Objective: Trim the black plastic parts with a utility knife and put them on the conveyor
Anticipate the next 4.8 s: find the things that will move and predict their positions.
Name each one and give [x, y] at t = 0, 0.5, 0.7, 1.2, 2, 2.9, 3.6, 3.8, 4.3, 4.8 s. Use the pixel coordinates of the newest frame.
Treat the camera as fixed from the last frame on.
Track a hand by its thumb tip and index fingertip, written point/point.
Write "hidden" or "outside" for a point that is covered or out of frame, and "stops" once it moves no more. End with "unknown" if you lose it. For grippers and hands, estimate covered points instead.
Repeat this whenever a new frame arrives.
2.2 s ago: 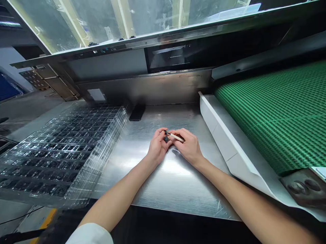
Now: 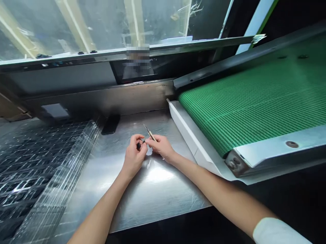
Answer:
utility knife with cream handle: [151, 135] [159, 134] [154, 137] [158, 133] [156, 134] [151, 141] [151, 140] [151, 141] [152, 137] [154, 140]
small black plastic part: [142, 142] [148, 141] [145, 144] [148, 140] [145, 141] [138, 137] [137, 137] [136, 137] [134, 137] [145, 141]
left hand: [146, 143]/[144, 139] [148, 141]/[143, 139] [149, 140]/[144, 142] [150, 140]/[150, 136] [143, 140]/[149, 136] [135, 137]/[139, 133] [135, 136]/[138, 133] [135, 136]/[138, 133] [134, 136]/[137, 133] [144, 141]/[150, 137]

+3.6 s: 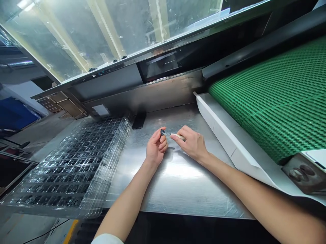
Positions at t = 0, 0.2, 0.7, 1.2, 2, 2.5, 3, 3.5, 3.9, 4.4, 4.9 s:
utility knife with cream handle: [177, 136] [177, 137] [178, 133] [180, 136] [186, 132] [179, 136] [179, 136] [180, 135] [174, 136] stops
small black plastic part: [163, 132] [162, 133] [161, 132] [171, 137] [166, 137] [168, 137] [169, 137] [170, 137] [161, 134] stops
left hand: [161, 131]/[164, 129] [161, 132]/[164, 129] [160, 132]/[163, 129] [170, 136]/[176, 133] [165, 134]/[170, 133] [168, 134]/[171, 133] [169, 135]/[172, 134] [170, 135]/[172, 134] [160, 131]/[162, 130] stops
right hand: [172, 134]/[179, 140] [172, 134]/[179, 140] [174, 132]/[181, 140] [169, 138]/[175, 138] [176, 132]/[178, 132] [173, 136]/[174, 140] [174, 137]/[174, 140] [175, 137]/[177, 140] stops

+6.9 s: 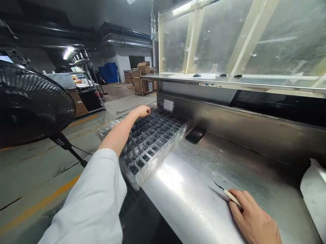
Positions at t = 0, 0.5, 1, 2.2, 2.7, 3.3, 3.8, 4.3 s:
utility knife with cream handle: [232, 197] [235, 200] [224, 188] [245, 194] stops
left hand: [148, 115]/[150, 115] [150, 114]/[153, 113] [154, 105]/[153, 104] outside outside outside [301, 223]/outside outside

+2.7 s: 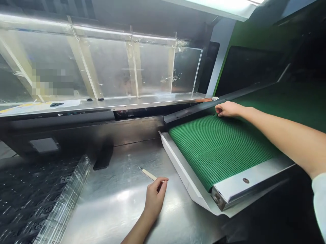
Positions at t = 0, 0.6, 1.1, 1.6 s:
left hand: [165, 181]/[168, 183] [166, 179]/[168, 182] [156, 173]/[168, 180] [168, 184]/[166, 193]
right hand: [217, 111]/[223, 115] [215, 117]/[215, 116] [168, 174]/[167, 176] [206, 142]/[205, 143]

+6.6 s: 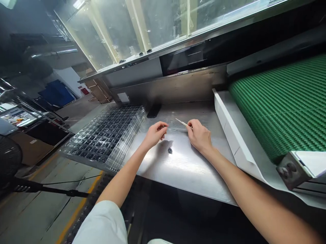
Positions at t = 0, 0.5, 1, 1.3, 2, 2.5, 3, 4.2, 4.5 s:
utility knife with cream handle: [184, 124] [189, 123] [191, 122] [192, 121] [191, 122] [190, 122] [193, 123] [188, 128] [189, 128]
small black plastic part: [166, 127] [183, 123] [184, 125] [186, 126] [185, 124] [184, 126] [184, 127] [180, 120] [180, 120]
left hand: [168, 129]/[169, 128] [185, 124]/[182, 123] [185, 126]/[189, 123] [186, 126]/[190, 124] [185, 125]/[188, 123] [183, 124]/[186, 124] [185, 126]/[188, 124] [180, 121]/[181, 119] [180, 121]/[181, 119]
right hand: [188, 127]/[187, 128] [185, 124]/[187, 125] [187, 123]/[189, 130] [187, 122]/[191, 131] [186, 123]/[192, 131] [185, 122]/[188, 129] [185, 123]/[190, 128] [184, 125]/[190, 135] [184, 125]/[191, 135]

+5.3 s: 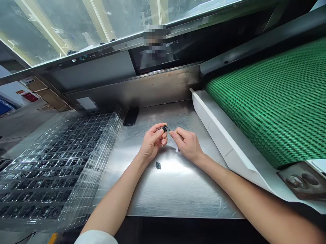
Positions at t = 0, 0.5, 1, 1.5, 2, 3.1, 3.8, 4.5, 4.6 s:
utility knife with cream handle: [177, 134] [179, 134] [160, 165] [181, 136] [178, 136] hidden [171, 138] [174, 137] [175, 137]
small black plastic part: [165, 128] [165, 133] [162, 137] [159, 141] hidden [162, 143] [158, 139] hidden hidden
small black plastic part: [158, 165] [158, 165] [163, 150] [168, 134] [166, 134] [166, 133] [161, 130] stops
left hand: [166, 130]/[165, 125] [168, 132]/[164, 130] [147, 123]/[148, 124] [165, 133]/[168, 131] [166, 133]/[171, 131] [167, 132]/[170, 131] [161, 128]/[165, 127] stops
right hand: [171, 131]/[178, 141] [171, 132]/[173, 137] [158, 168]/[157, 167] [166, 133]/[173, 133] [163, 134]/[170, 135] unknown

